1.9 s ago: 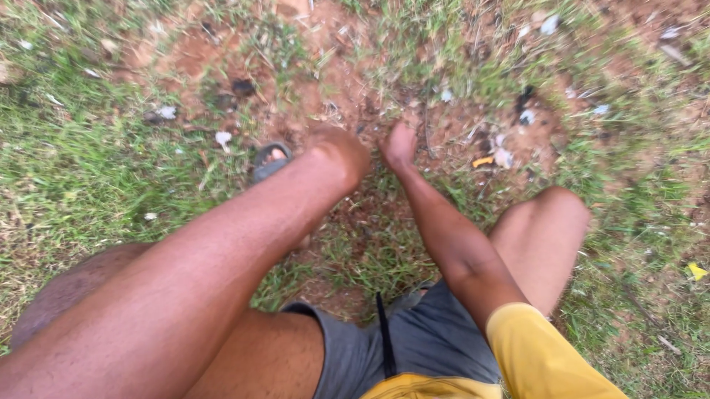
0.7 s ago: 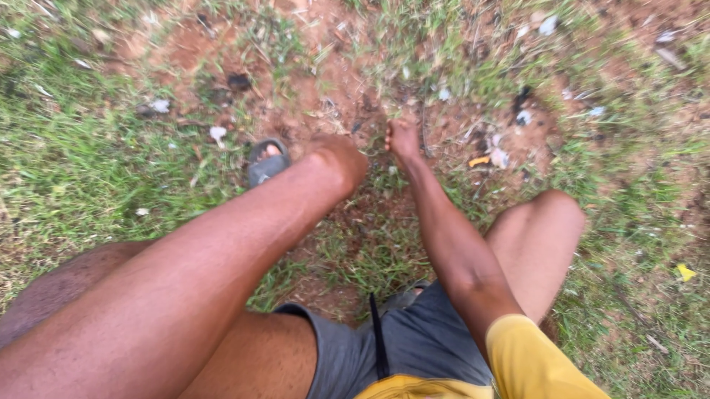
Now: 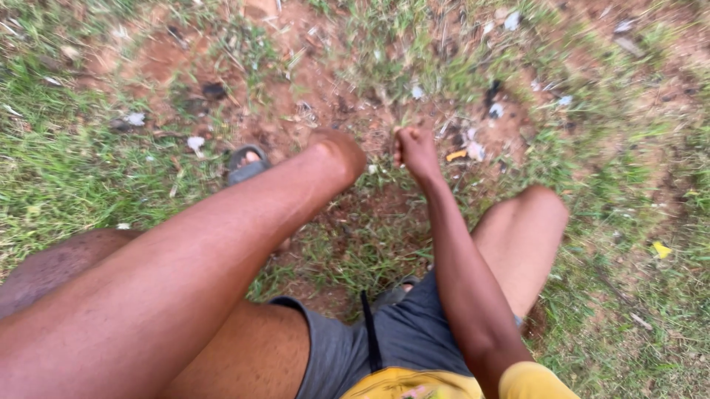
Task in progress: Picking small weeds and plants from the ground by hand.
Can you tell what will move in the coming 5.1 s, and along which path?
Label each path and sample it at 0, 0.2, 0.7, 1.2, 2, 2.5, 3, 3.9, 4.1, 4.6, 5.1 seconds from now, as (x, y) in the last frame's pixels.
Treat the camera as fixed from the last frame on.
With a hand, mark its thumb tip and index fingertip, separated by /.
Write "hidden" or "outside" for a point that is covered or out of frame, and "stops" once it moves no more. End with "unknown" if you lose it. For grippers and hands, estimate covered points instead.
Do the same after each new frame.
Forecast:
left hand: (319, 181)/(325, 169) (337, 175)/(344, 156) (397, 206)/(413, 191) (389, 203)/(395, 189) (407, 195)/(402, 176) (408, 196)/(405, 176) (409, 190)/(405, 172) (401, 195)/(404, 184) (399, 181)/(395, 177) (386, 181)/(399, 177) (361, 119)/(375, 119)
right hand: (403, 129)/(399, 146) (380, 185)/(388, 200) (392, 209)/(389, 186) (417, 200)/(423, 185) (476, 228)/(490, 172) (516, 243)/(536, 188) (487, 239)/(504, 189) (465, 219)/(476, 184) (455, 207)/(461, 173) (437, 179)/(434, 155) (376, 169)/(384, 142)

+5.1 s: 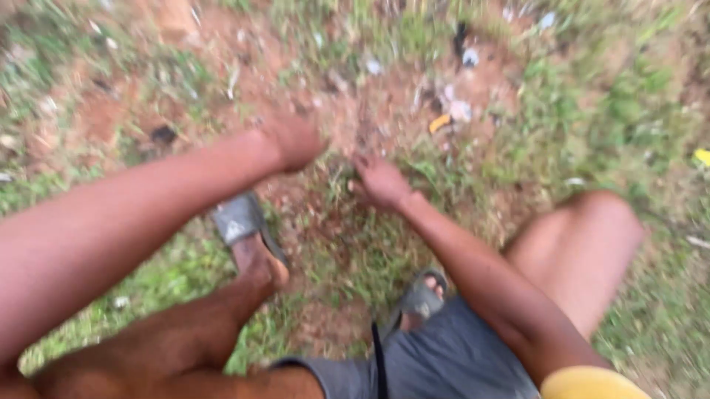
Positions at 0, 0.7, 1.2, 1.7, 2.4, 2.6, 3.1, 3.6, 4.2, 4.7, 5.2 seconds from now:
left hand: (307, 151)/(324, 143) (330, 140)/(331, 140) (360, 181)/(365, 180) (371, 144)/(368, 145) (402, 110)/(408, 111) (401, 119)/(406, 118) (384, 133)/(390, 127) (375, 141)/(376, 144) (391, 144)/(399, 139) (391, 151)/(388, 162) (395, 157)/(389, 168)
right hand: (353, 186)/(352, 156) (366, 194)/(364, 195) (402, 238)/(392, 201) (443, 199)/(439, 205) (409, 137)/(411, 128) (401, 144)/(402, 130) (394, 144)/(403, 118) (387, 156)/(389, 153) (410, 150)/(410, 144) (395, 161)/(391, 178) (391, 167)/(390, 183)

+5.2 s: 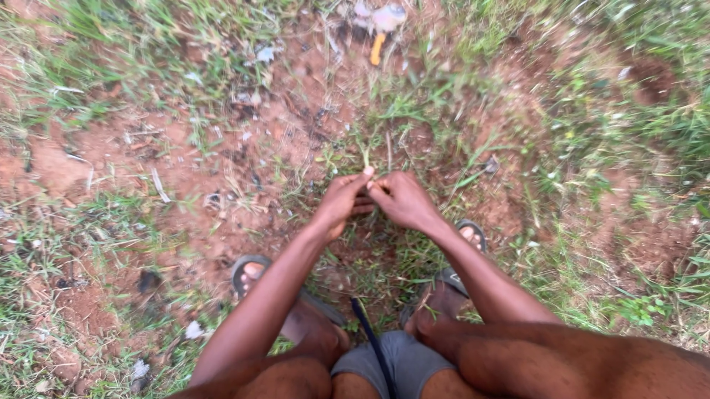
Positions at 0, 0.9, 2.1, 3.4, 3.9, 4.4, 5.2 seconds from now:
long green grass sprig: (367, 174) (379, 211) (366, 228) stops
left hand: (368, 174)/(373, 189) (383, 223)/(377, 234) (329, 216)/(308, 227) (349, 206)/(342, 201) (348, 209)/(344, 199) (345, 193)/(347, 178) (340, 173)/(340, 148)
right hand: (374, 187)/(386, 207) (402, 179)/(391, 163) (402, 136)/(397, 123) (382, 124)/(383, 119) (391, 130)/(382, 139) (390, 139)/(385, 144) (364, 200)/(369, 203)

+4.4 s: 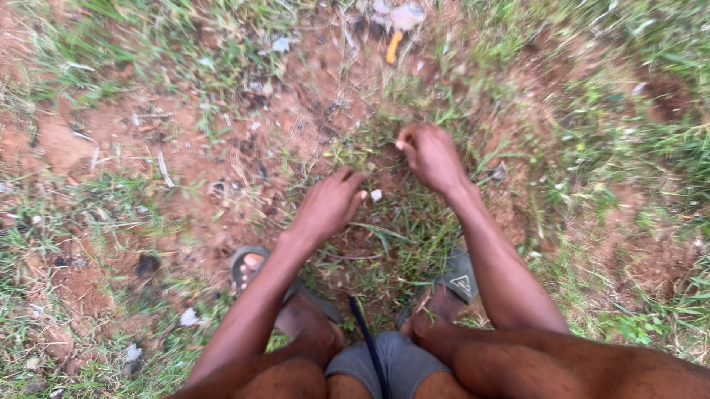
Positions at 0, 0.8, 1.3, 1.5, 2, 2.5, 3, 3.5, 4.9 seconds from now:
left hand: (360, 195)/(362, 179) (356, 173)/(358, 148) (347, 173)/(347, 169) (351, 177)/(352, 169) (342, 184)/(354, 175) (343, 178)/(351, 171) (343, 172)/(347, 171) (340, 167)/(344, 167) (321, 179)/(326, 174)
right hand: (409, 144)/(402, 148) (377, 203)/(382, 206) (378, 189)/(374, 187) (371, 179)/(365, 167) (365, 180)/(358, 175) (381, 208)/(375, 201) (386, 194)/(382, 193) (390, 197)/(387, 189) (332, 179)/(329, 175)

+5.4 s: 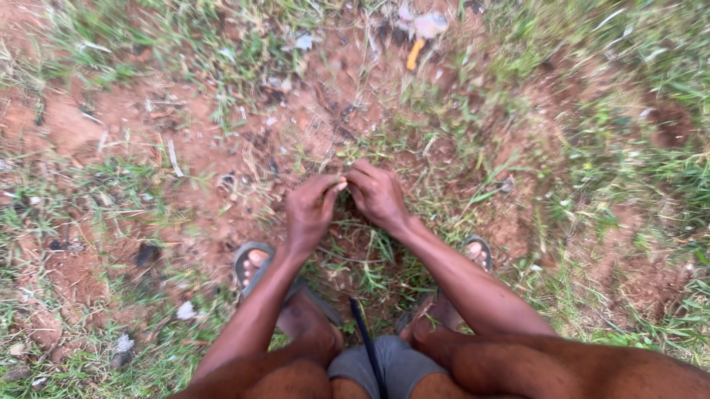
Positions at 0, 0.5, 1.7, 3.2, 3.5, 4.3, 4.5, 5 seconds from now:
left hand: (340, 184)/(343, 176) (345, 187)/(350, 182) (331, 188)/(345, 168) (338, 174)/(345, 172) (338, 177)/(342, 175) (327, 177)/(331, 178) (330, 199)/(327, 189) (320, 195)/(319, 197)
right hand: (348, 177)/(344, 178) (351, 181)/(349, 183) (391, 175)/(387, 174) (356, 182)/(356, 178) (359, 183)/(358, 178) (363, 182)/(361, 179) (366, 183)/(365, 183) (363, 201)/(369, 202)

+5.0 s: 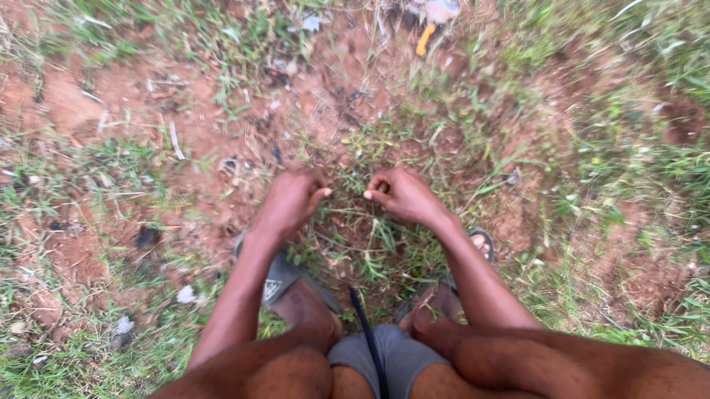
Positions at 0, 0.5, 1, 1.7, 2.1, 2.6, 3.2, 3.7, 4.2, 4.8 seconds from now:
long green grass sprig: (382, 228) (382, 228) (382, 228) (382, 228) (382, 228) (382, 228) (346, 276) (369, 268) stops
left hand: (323, 189)/(322, 191) (297, 186)/(278, 183) (284, 198)/(286, 190) (303, 182)/(298, 201) (298, 187)/(293, 202) (308, 200)/(298, 214) (311, 201)/(305, 201) (344, 195)/(345, 170) (355, 186)/(357, 170) (357, 169)/(363, 172)
right hand: (366, 195)/(373, 197) (369, 182)/(370, 181) (369, 183)/(370, 182) (368, 185)/(371, 184) (368, 187)/(370, 185) (368, 180)/(370, 177) (346, 289)/(350, 283) (373, 190)/(370, 168) (370, 183)/(367, 173) (391, 190)/(386, 180)

